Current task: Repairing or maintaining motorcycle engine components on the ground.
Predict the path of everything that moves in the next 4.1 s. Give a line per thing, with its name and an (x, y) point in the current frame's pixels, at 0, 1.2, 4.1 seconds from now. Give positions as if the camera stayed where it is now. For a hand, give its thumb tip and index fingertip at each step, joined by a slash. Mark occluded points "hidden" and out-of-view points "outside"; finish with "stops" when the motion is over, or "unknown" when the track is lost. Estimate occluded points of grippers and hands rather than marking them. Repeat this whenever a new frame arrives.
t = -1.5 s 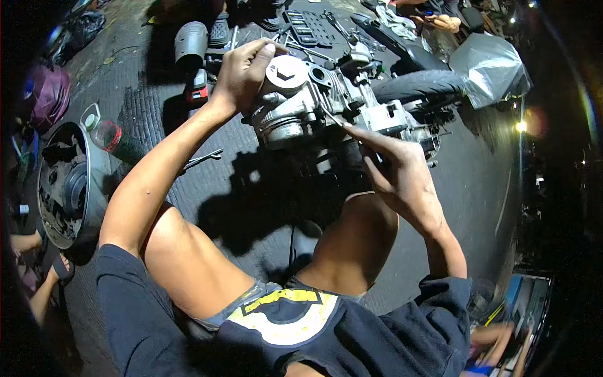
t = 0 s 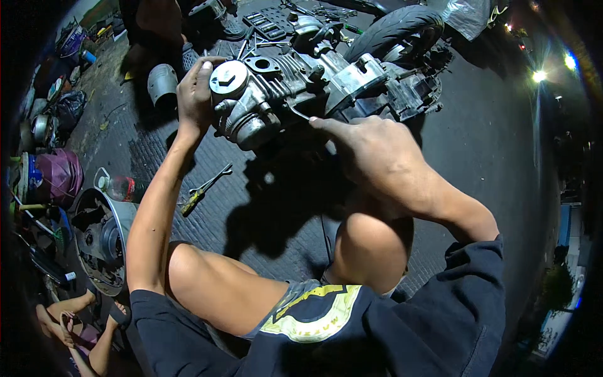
screwdriver with dark blue-grey handle: (307, 118) hidden (278, 247)
left hand: (207, 64)/(225, 63) (205, 66)/(221, 63) (195, 63)/(206, 60)
right hand: (350, 147)/(327, 121) (326, 77)/(319, 68) (319, 244)/(308, 232)

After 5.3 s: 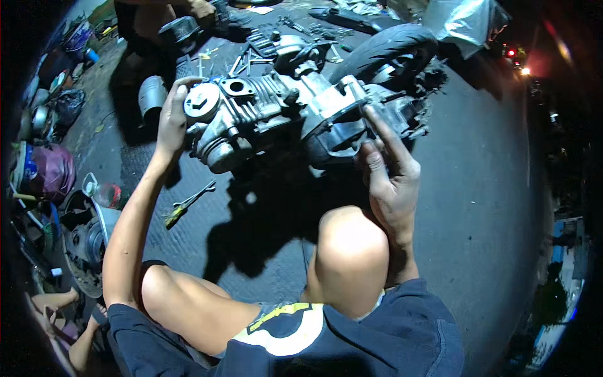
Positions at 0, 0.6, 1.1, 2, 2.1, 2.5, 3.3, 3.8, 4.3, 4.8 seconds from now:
screwdriver with dark blue-grey handle: (369, 129) (290, 175) (295, 183) (294, 176) (288, 178) (290, 178) (295, 182) (300, 181) (301, 182) (296, 187)
left hand: (181, 86)/(198, 82) (183, 101)/(183, 80) (187, 98)/(195, 77) (159, 94)/(167, 79) (179, 96)/(184, 80) (176, 106)/(185, 84) (181, 90)/(182, 76) (179, 99)/(183, 82) (196, 106)/(192, 81) (192, 101)/(196, 79)
right hand: (360, 149)/(363, 113) (295, 185)/(291, 158) (298, 192)/(294, 168) (300, 179)/(287, 157) (296, 182)/(282, 160) (297, 181)/(284, 162) (304, 171)/(285, 166) (307, 171)/(288, 165) (307, 175)/(293, 174) (301, 177)/(285, 179)

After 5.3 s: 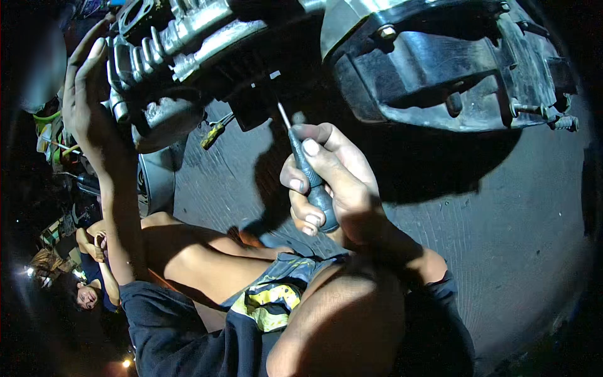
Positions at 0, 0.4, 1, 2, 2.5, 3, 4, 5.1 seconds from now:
screwdriver with dark blue-grey handle: (299, 154) (315, 149) (289, 164) (275, 149) (276, 148) (279, 148) (272, 146) (276, 150)
left hand: (88, 72)/(103, 34) (84, 77)/(104, 36) (92, 77)/(104, 43) (108, 37)/(116, 15) (108, 34)/(117, 14) (99, 42)/(110, 15) (96, 43)/(107, 19) (98, 46)/(111, 15)
right hand: (318, 139)/(298, 128) (325, 133)/(307, 123) (285, 165)/(270, 184) (273, 147)/(262, 161) (275, 144)/(263, 160) (273, 144)/(264, 161) (288, 137)/(266, 170) (280, 138)/(265, 163)

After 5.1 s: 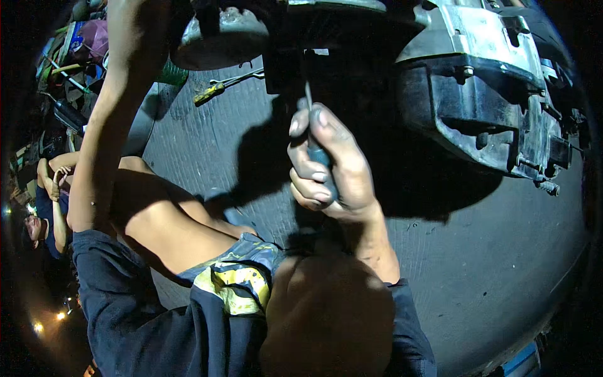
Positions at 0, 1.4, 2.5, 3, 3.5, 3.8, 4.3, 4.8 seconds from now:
screwdriver with dark blue-grey handle: (311, 121) (331, 117) (326, 115) (332, 113) (336, 116) (332, 113) (320, 118) (320, 122)
right hand: (320, 111)/(295, 129) (339, 108)/(315, 120) (345, 104)/(316, 118) (337, 103)/(309, 119) (343, 104)/(315, 117) (340, 105)/(311, 118) (328, 112)/(303, 131) (327, 107)/(305, 126)

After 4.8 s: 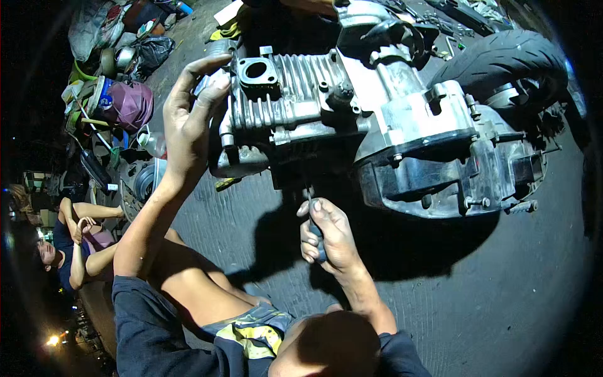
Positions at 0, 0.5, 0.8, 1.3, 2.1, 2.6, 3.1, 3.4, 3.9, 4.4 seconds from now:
screwdriver with dark blue-grey handle: (312, 210) (312, 213) (313, 216) (322, 216) (310, 215) (310, 212) (292, 209) (294, 205) (327, 198) (314, 201)
left hand: (220, 79)/(227, 60) (220, 79)/(227, 59) (220, 79)/(224, 57) (218, 80)/(222, 57) (222, 81)/(227, 62) (220, 80)/(226, 59) (216, 78)/(227, 51) (233, 76)/(234, 54) (241, 78)/(235, 55) (241, 78)/(238, 54)
right hand: (315, 199)/(301, 214) (317, 200)/(303, 217) (321, 199)/(303, 217) (331, 215)/(315, 235) (312, 200)/(299, 220) (306, 215)/(299, 236) (290, 208)/(287, 230) (295, 202)/(294, 221) (323, 208)/(316, 201) (305, 207)/(299, 213)

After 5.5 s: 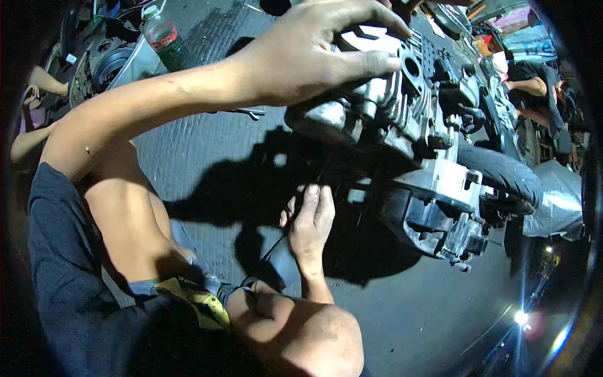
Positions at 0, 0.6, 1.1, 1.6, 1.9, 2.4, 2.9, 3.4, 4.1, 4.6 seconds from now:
screwdriver with dark blue-grey handle: (317, 184) (326, 180) (322, 174) (316, 181) (309, 171) (318, 168) (319, 173) (339, 171) (331, 176) (336, 173)
left hand: (395, 67)/(404, 31) (391, 70)/(399, 32) (374, 64)/(387, 28) (375, 60)/(384, 24) (369, 52)/(384, 20) (373, 56)/(385, 25) (378, 66)/(393, 29) (374, 64)/(386, 27) (374, 62)/(387, 27) (365, 55)/(380, 23)
right hand: (311, 189)/(299, 198) (323, 180)/(309, 190) (312, 177)/(298, 185) (310, 182)/(297, 190) (304, 172)/(290, 183) (313, 169)/(297, 181) (319, 170)/(299, 178) (345, 177)/(310, 171) (340, 181)/(304, 181) (344, 175)/(307, 179)

